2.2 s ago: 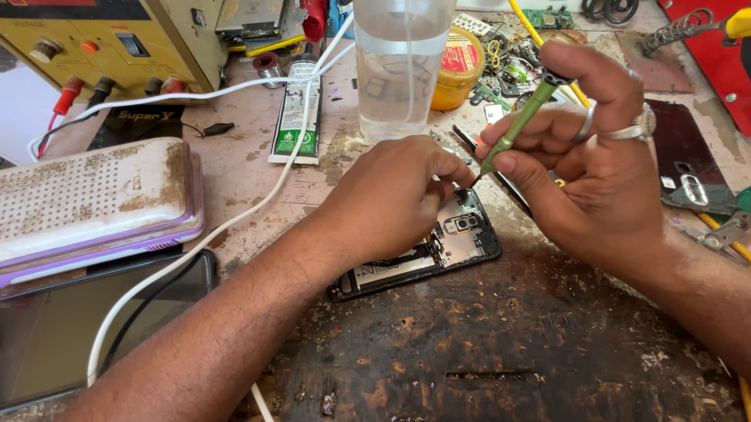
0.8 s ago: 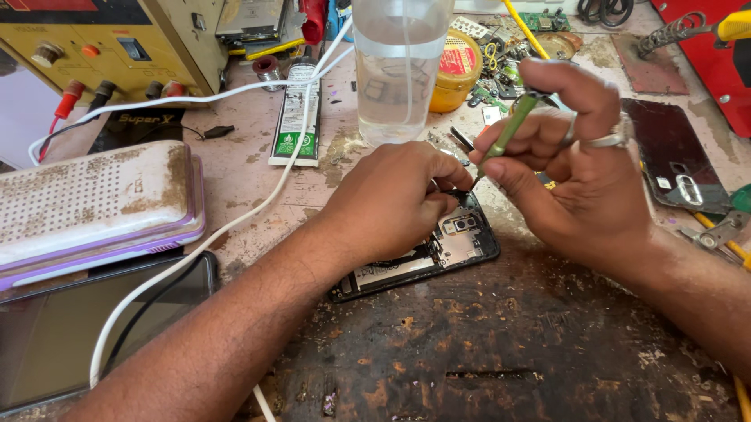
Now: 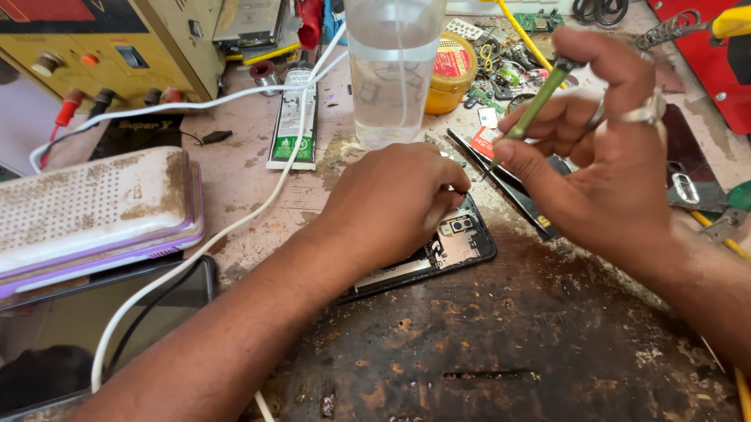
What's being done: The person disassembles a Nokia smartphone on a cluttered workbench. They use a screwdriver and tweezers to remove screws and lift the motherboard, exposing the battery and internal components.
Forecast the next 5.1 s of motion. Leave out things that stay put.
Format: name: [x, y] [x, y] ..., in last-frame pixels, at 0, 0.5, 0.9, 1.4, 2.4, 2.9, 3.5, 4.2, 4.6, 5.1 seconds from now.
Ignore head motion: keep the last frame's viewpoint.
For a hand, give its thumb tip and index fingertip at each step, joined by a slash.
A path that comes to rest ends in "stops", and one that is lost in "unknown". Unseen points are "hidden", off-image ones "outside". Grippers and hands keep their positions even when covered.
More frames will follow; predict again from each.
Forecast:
opened Nokia smartphone: [432, 253] [441, 252] [443, 252] [438, 235] [455, 260] [430, 194] [395, 217] [471, 234] [469, 252] [456, 263]
green screwdriver: [534, 108] [579, 92] [601, 94] [570, 155] [565, 154] [563, 154] [560, 155] [541, 142] stops
black tweezers: [499, 179] [499, 179] [499, 179] [499, 179] [499, 179] [499, 179] [499, 179] [500, 176] [510, 133] [573, 166]
white charging cable: [218, 237] [218, 237] [218, 237] [218, 237] [218, 237] [226, 373] [221, 328] [225, 233] [217, 237] [217, 237]
left hand: [454, 202]/[459, 195] [457, 191]/[453, 191] [453, 198]/[453, 188] [445, 313]/[405, 203] [426, 314]/[413, 235] [409, 214]/[391, 208] [415, 204]/[386, 201] [416, 255]/[411, 256] [424, 302]/[450, 235] [414, 318]/[436, 249]
right hand: [504, 151]/[564, 57] [531, 148]/[577, 37] [550, 148]/[593, 31] [553, 171]/[540, 138] [551, 174]/[540, 139] [553, 175]/[540, 141] [553, 177]/[540, 143] [507, 204]/[540, 182] [528, 181]/[533, 143] [510, 208]/[513, 182]

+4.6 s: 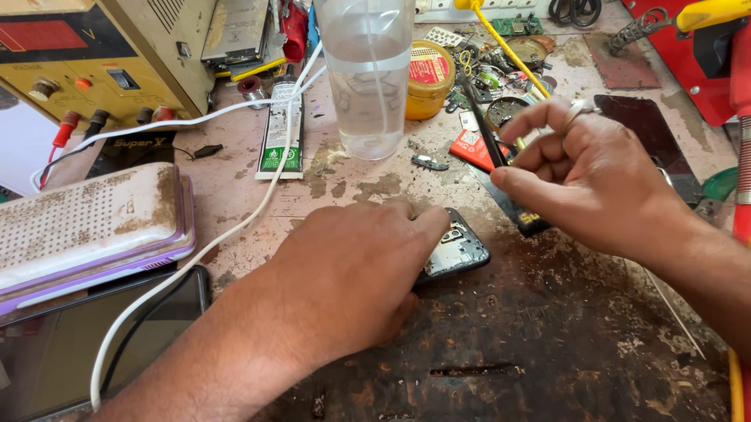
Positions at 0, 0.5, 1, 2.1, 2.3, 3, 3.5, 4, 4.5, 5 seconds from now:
opened Nokia smartphone: [446, 251] [434, 262] [429, 264] [426, 261] [425, 261] [430, 252] [427, 247] [419, 237] [420, 245] [418, 243]
black tweezers: [487, 135] [545, 164] [548, 194] [542, 243] [553, 203] [552, 213] [539, 216] [545, 194] [543, 208] [541, 210]
left hand: [405, 301]/[427, 235] [397, 316]/[414, 249] [397, 320]/[414, 248] [387, 306]/[407, 248] [395, 304]/[404, 243] [413, 302]/[405, 215] [401, 301]/[392, 218] [400, 288]/[389, 204] stops
right hand: [502, 180]/[507, 144] [486, 207]/[488, 182] [484, 229]/[477, 218] [487, 239]/[481, 196] [478, 222]/[463, 197] [478, 222]/[479, 203] [475, 224]/[473, 200] [487, 205]/[482, 194] [474, 219]/[474, 200] [478, 225]/[478, 207]

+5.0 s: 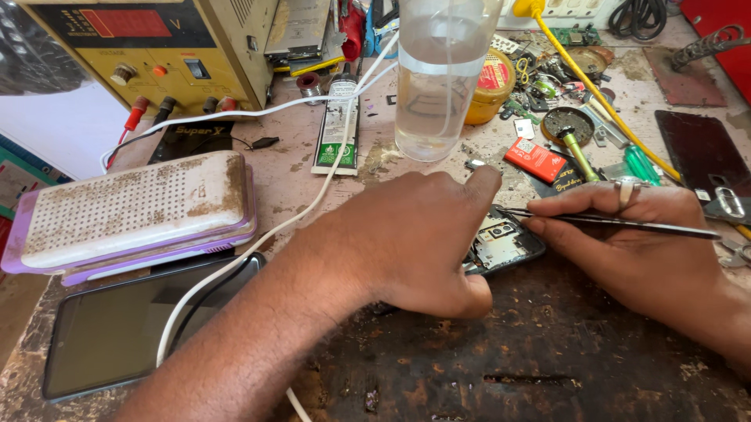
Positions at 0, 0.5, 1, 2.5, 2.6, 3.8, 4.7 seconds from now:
opened Nokia smartphone: [493, 246] [492, 246] [498, 252] [464, 257] [462, 256] [454, 256] [451, 259]
black tweezers: [613, 223] [616, 222] [607, 236] [669, 147] [712, 127] [619, 147] [593, 175]
left hand: [476, 294]/[464, 202] [473, 294]/[459, 210] [475, 298]/[469, 206] [462, 315]/[440, 217] [464, 315]/[449, 218] [460, 256]/[464, 223] [451, 256]/[455, 217]
right hand: [541, 233]/[542, 215] [539, 225]/[544, 213] [537, 234]/[538, 210] [613, 146]/[599, 116] [645, 130]/[618, 123] [572, 199]/[563, 184] [560, 229]/[552, 216]

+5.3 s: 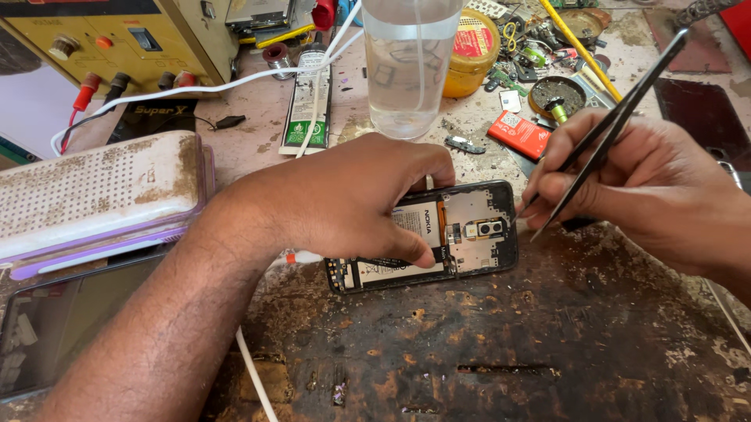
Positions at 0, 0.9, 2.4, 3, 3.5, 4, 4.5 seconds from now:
opened Nokia smartphone: [425, 234] [429, 233] [429, 235] [428, 233] [429, 233] [425, 230] [447, 213]
black tweezers: [610, 127] [615, 157] [643, 140] [640, 143] [639, 159] [634, 131] [684, 111]
white charging cable: [242, 342] [242, 342] [242, 342] [242, 342] [242, 342] [242, 342] [289, 361]
left hand: [432, 268]/[441, 198] [433, 266]/[445, 201] [436, 267]/[454, 204] [431, 265]/[450, 201] [427, 259]/[451, 196] [427, 260]/[441, 199] [467, 235]/[461, 179]
right hand: [555, 184]/[552, 164] [559, 207]/[556, 193] [574, 169]/[589, 150] [568, 184]/[573, 194] [551, 200]/[569, 180] [593, 164]/[579, 138] [614, 128]/[612, 102]

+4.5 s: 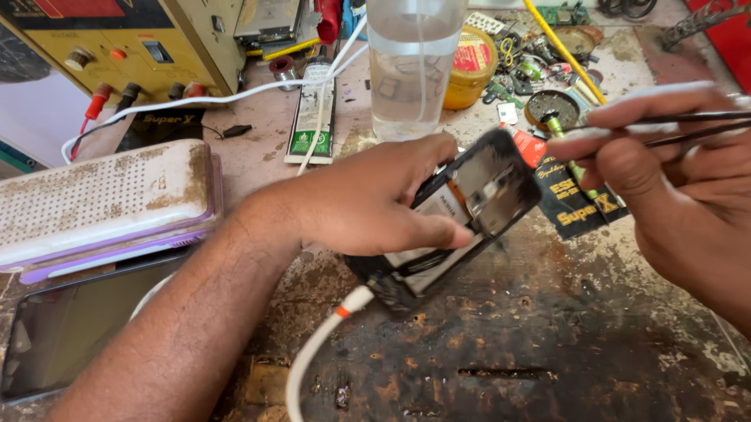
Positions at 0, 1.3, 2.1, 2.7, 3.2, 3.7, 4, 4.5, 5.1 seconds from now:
opened Nokia smartphone: [448, 220] [503, 192] [516, 202] [516, 205] [517, 202] [510, 195] [503, 187] [507, 189] [514, 195]
black tweezers: [669, 127] [690, 226] [651, 214] [651, 213] [641, 215] [638, 214] [693, 227] [678, 236] [650, 214]
white charging cable: [303, 358] [211, 225] [217, 220] [219, 219] [213, 223] [219, 223] stops
small flex cable with metal pad: hidden [564, 181] [572, 186] [582, 181] [552, 160] [553, 157] [545, 149] [529, 164] [572, 148]
left hand: [467, 241]/[462, 188] [535, 172]/[527, 108] [539, 176]/[528, 113] [539, 176]/[530, 118] [483, 167]/[521, 117] [458, 148]/[507, 133] [455, 142]/[498, 127] [455, 143]/[500, 124] [466, 152]/[505, 127]
right hand: [605, 142]/[603, 117] [632, 229]/[660, 213] [619, 285]/[614, 243] [609, 271]/[636, 260] [610, 276]/[616, 259] [604, 269]/[613, 244] [627, 242]/[618, 204] [629, 226]/[590, 181] [602, 248]/[631, 239]

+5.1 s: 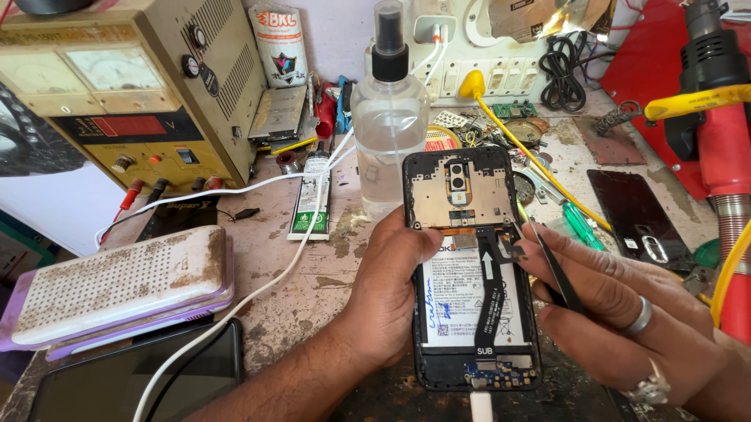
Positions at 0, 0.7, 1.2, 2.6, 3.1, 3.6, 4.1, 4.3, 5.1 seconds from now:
opened Nokia smartphone: [471, 267] [480, 272] [476, 280] [484, 285] [466, 259] [460, 261] [459, 256] [435, 235] [460, 262]
black tweezers: [563, 281] [571, 291] [651, 273] [693, 280] [669, 260] [542, 336] [567, 265] [596, 196] [655, 200]
small flex cable with metal pad: [493, 239] [501, 241] [500, 249] [501, 320] [473, 347] [468, 345] hidden hidden hidden
left hand: [430, 236]/[460, 215] [442, 241]/[474, 218] [448, 236]/[478, 219] [460, 249]/[490, 230] [448, 229]/[471, 225] [447, 239]/[463, 235] [445, 238]/[463, 227] [418, 217]/[435, 215] [446, 235]/[468, 231]
right hand: [538, 309]/[550, 302] [551, 306]/[564, 311] [606, 260]/[628, 244] [617, 239]/[655, 222] [575, 240]/[574, 209] [508, 327]/[484, 293] [526, 279]/[520, 269] [549, 227]/[547, 222] [601, 224]/[616, 176]

